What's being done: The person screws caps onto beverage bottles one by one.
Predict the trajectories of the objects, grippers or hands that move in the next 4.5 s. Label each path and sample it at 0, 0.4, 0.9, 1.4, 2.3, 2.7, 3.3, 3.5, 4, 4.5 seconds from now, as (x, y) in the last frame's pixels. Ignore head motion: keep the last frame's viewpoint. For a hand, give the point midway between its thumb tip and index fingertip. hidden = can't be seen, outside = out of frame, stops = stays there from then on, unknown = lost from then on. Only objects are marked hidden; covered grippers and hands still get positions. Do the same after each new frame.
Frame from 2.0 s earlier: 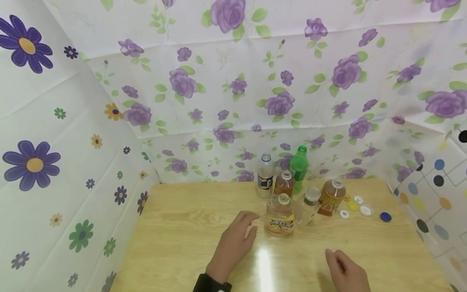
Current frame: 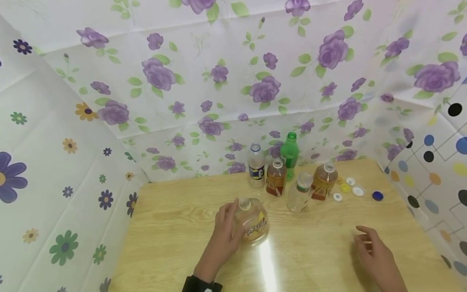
clear bottle with yellow label: (252, 221) (252, 226) (253, 227) (256, 233) (257, 239) (258, 240) (260, 242) stops
yellow bottle cap: (346, 188) (346, 188) (346, 188) (346, 188) (345, 187) (344, 189) (344, 180) (343, 179) (356, 184) (352, 177)
left hand: (240, 209) (243, 216) (244, 221) (246, 226) (247, 234) (247, 235) (251, 235) stops
right hand: (350, 229) (348, 222) (345, 205) (338, 196) (338, 186) (335, 188) (335, 178) (335, 176) (345, 180) (343, 174)

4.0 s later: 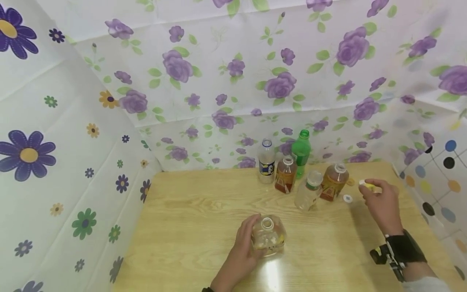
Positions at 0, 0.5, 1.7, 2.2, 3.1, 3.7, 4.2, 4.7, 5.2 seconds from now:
yellow bottle cap: (369, 186) (365, 178) (283, 221) (279, 227) (269, 232) (271, 233) stops
left hand: (260, 230) (261, 228) (263, 230) (265, 234) stops
right hand: (357, 181) (355, 175) (276, 221) (272, 227) (265, 236) (263, 235) (263, 233) (267, 231) (268, 233)

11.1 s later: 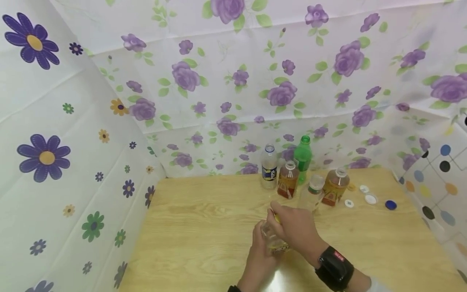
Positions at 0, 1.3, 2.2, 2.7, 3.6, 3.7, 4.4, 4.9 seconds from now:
clear bottle with yellow label: (275, 237) (274, 240) (275, 246) (273, 238) (277, 245) (279, 244) (280, 249) (282, 249)
yellow bottle cap: (277, 218) (276, 227) (278, 232) (277, 223) (281, 231) (282, 230) (286, 238) (290, 233)
left hand: (273, 234) (268, 239) (270, 239) (268, 237) (275, 242) stops
right hand: (270, 215) (268, 225) (267, 229) (270, 217) (273, 224) (274, 222) (275, 233) (279, 228)

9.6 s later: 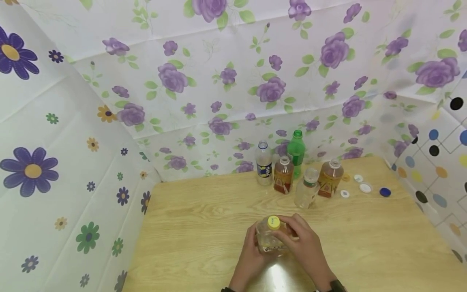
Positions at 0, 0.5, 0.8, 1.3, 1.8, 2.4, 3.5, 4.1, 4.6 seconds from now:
clear bottle with yellow label: (271, 235) (248, 228) (233, 227) (217, 226) (198, 229) (177, 234) (165, 237) stops
yellow bottle cap: (274, 221) (243, 213) (226, 213) (208, 212) (186, 215) (161, 220) (148, 224) stops
amber tea bottle with red-gold label: (330, 178) (330, 178) (330, 178) (330, 178) (330, 178) (330, 179) (335, 187) (334, 199) (320, 212)
left hand: (268, 233) (244, 228) (229, 226) (213, 226) (197, 228) (173, 233) (171, 244) (191, 253) (216, 238)
right hand: (271, 225) (287, 223) (301, 222) (326, 214) (338, 194) (333, 174) (334, 182) (334, 194) (317, 208)

